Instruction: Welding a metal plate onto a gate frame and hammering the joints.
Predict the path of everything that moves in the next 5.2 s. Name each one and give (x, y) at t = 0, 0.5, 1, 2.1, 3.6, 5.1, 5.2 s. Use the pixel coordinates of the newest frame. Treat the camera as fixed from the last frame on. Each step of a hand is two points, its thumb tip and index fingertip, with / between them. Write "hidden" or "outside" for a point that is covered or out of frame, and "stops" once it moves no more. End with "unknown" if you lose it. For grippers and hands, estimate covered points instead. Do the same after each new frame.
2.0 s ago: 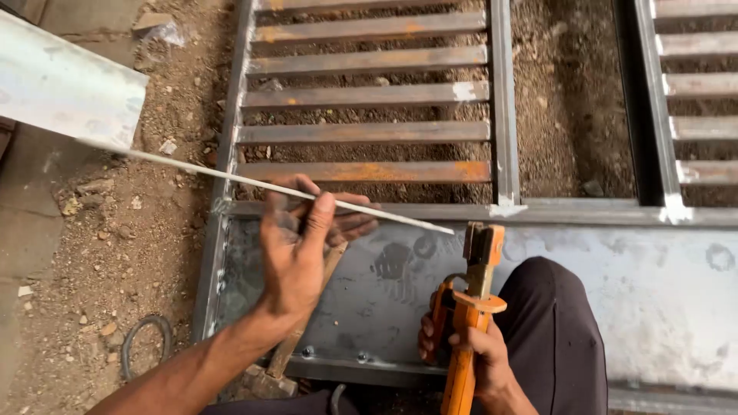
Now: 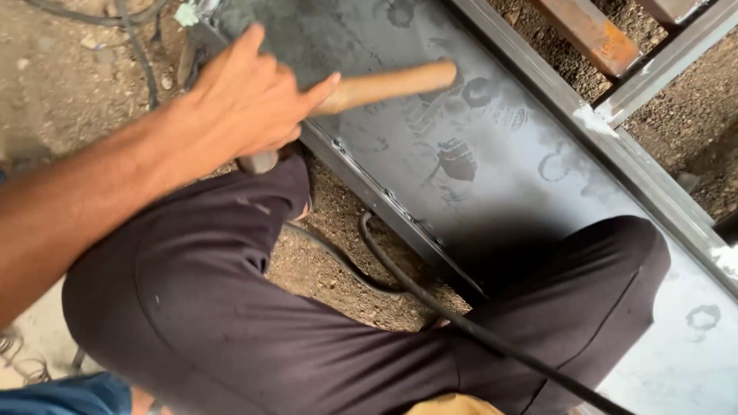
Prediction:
orange electrode holder: hidden hidden (715, 261) (575, 101) (580, 94) (570, 96) (569, 99)
welding electrode rod: hidden hidden (618, 71) (487, 1) (494, 0) (477, 1) (479, 4)
wooden-handled hammer: (340, 98) (399, 127) (405, 41) outside (373, 0) (378, 10) (378, 8)
left hand: (290, 133)/(331, 81) (439, 52)/outside outside outside outside outside outside

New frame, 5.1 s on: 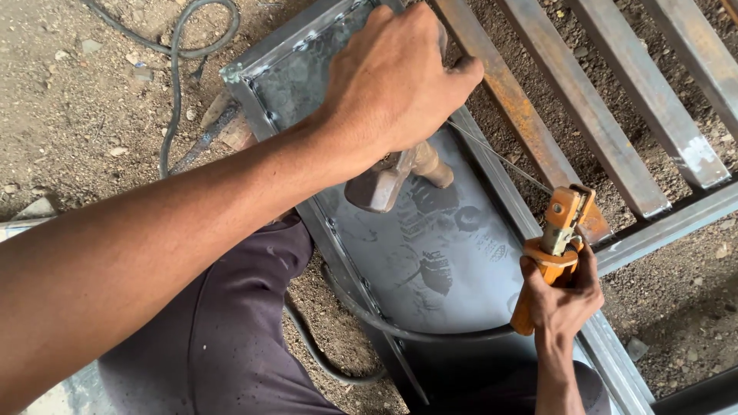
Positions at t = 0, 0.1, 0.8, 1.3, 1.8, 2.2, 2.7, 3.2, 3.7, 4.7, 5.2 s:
orange electrode holder: (551, 257) (550, 257) (557, 270) (531, 261) (525, 263) (530, 271) (534, 265) (540, 264) (539, 262) (544, 261) (547, 258)
welding electrode rod: (490, 151) (491, 152) (510, 144) (482, 155) (486, 165) (489, 161) (494, 162) (499, 158) (500, 164) stops
left hand: (476, 71)/(434, 38) (477, 73)/(432, 42) (471, 72)/(436, 36) (469, 72)/(435, 54) (472, 74)/(441, 35) (474, 73)/(426, 35) (474, 71)/(421, 29) (478, 72)/(425, 37) (480, 74)/(427, 31) (478, 73)/(430, 23) (480, 70)/(434, 32)
right hand: (527, 261)/(576, 236) (526, 261)/(574, 238) (532, 271)/(575, 248) (510, 264)/(563, 238) (506, 263)/(545, 242) (511, 272)/(554, 249) (511, 267)/(560, 243) (517, 268)/(566, 246) (516, 265)/(565, 245) (520, 262)/(562, 243) (523, 260)/(559, 241)

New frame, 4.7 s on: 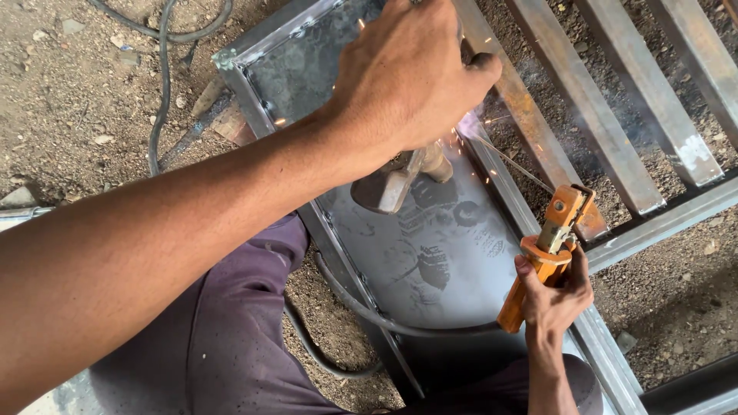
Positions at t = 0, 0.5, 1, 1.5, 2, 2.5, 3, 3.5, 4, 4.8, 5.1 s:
orange electrode holder: (544, 256) (548, 254) (545, 252) (556, 334) (553, 315) (561, 309) (566, 309) (571, 310) (572, 309) stops
welding electrode rod: (510, 160) (508, 156) (504, 155) (522, 214) (521, 199) (525, 199) (532, 202) (534, 203) stops
wooden-handled hammer: (409, 169) (409, 169) (410, 166) (396, 144) (406, 161) (404, 149) stops
left hand: (492, 63)/(443, 9) (495, 60)/(448, 19) (498, 59)/(453, 12) (465, 54)/(423, 40) (458, 93)/(423, 97) (447, 76)/(409, 82) (451, 78)/(415, 83) (451, 81)/(413, 84) (448, 76)/(414, 83) (454, 75)/(422, 79) (456, 75)/(419, 82)
right hand: (522, 257)/(562, 238) (525, 255)/(559, 236) (521, 254)/(557, 234) (534, 331)/(581, 309) (534, 313)/(587, 296) (539, 310)/(580, 292) (543, 310)/(589, 291) (547, 308)/(587, 292) (550, 308)/(583, 290) stops

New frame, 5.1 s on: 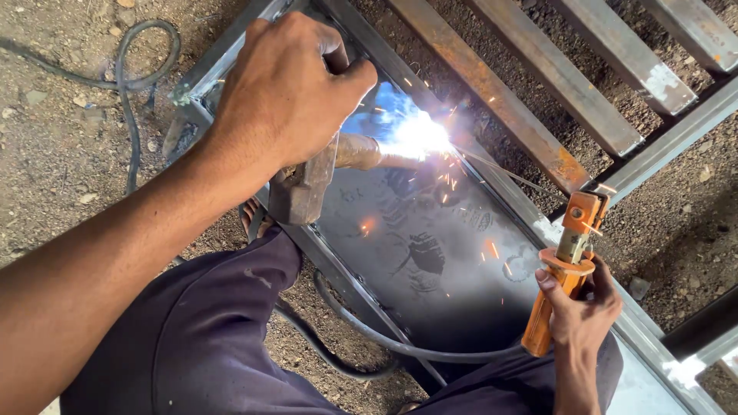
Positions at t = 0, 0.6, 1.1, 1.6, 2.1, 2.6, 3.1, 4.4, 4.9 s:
orange electrode holder: (565, 267) (506, 335) (503, 309) (495, 309) (491, 311) (495, 307) (494, 307) (529, 336) outside
welding electrode rod: (507, 173) (471, 224) (475, 209) (471, 208) (466, 210) (472, 214) (473, 212) (499, 219) (577, 266)
wooden-handled hammer: (344, 153) (344, 151) (346, 152) (347, 151) (348, 148) (354, 150) (353, 149) (342, 152) (432, 214)
left hand: (368, 69)/(338, 84) (383, 57)/(343, 68) (393, 53)/(351, 63) (402, 52)/(361, 31) (407, 48)/(368, 24) (412, 47)/(375, 25) (411, 48)/(377, 22) (364, 8)/outside unknown
right hand: (542, 270)/(573, 249) (483, 339)/(543, 319) (482, 316)/(536, 296) (479, 328)/(529, 299) (470, 326)/(528, 298) (475, 323)/(529, 295) (476, 324)/(532, 296) (497, 337)/(558, 314) unknown

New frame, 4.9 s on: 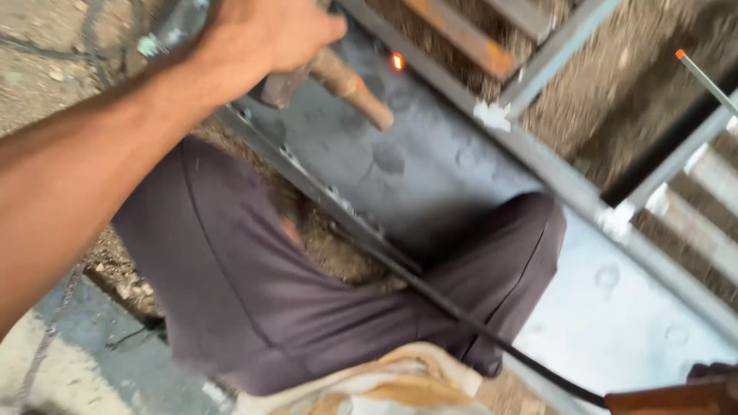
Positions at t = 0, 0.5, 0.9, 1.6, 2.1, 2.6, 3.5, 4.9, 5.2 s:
orange electrode holder: (536, 252) (614, 334) (572, 225) (555, 202) (556, 190) (553, 185) (549, 184) (550, 179) (549, 178)
welding electrode rod: (503, 121) (576, 149) (517, 134) (500, 125) (497, 126) (498, 120) (490, 113) stops
wooden-handled hammer: (352, 39) (427, 79) (430, 47) (434, 31) (440, 15) (435, 16) (427, 23) (414, 17) (412, 21)

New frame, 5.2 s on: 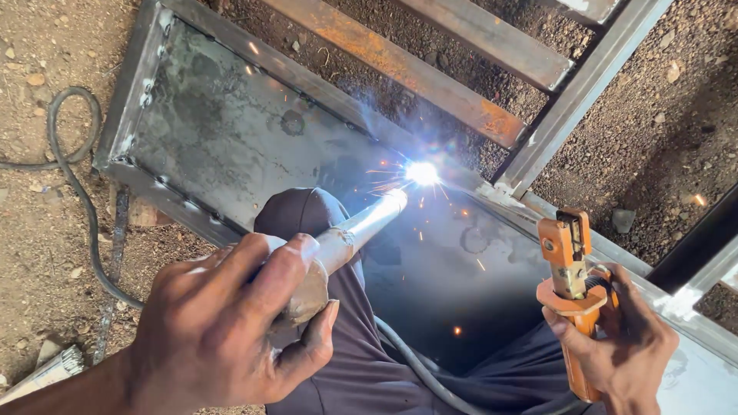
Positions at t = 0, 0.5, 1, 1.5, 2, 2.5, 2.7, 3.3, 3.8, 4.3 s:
orange electrode holder: (572, 301) (571, 299) (647, 412) (639, 390) (641, 392) (632, 390) (626, 378) (628, 376) stops
welding electrode rod: (487, 210) (488, 205) (564, 270) (565, 263) (575, 269) (562, 262) (559, 257) (564, 261) stops
wooden-handled hammer: (329, 254) (326, 255) (329, 266) (325, 267) (324, 266) (472, 347) (481, 320) (482, 314) (483, 309) (478, 307)
left hand: (327, 311)/(306, 237) (326, 309)/(305, 235) (329, 304)/(310, 238) (318, 292)/(297, 235) (316, 284)/(295, 235) (486, 393)/(497, 316) (493, 348)/(489, 281) (497, 333)/(482, 279) stops
right hand: (553, 308)/(602, 265) (554, 308)/(611, 265) (610, 414)/(653, 375) (607, 390)/(664, 365) (609, 395)/(657, 365) (610, 391)/(662, 364) (603, 381)/(657, 356) (602, 380)/(649, 351) stops

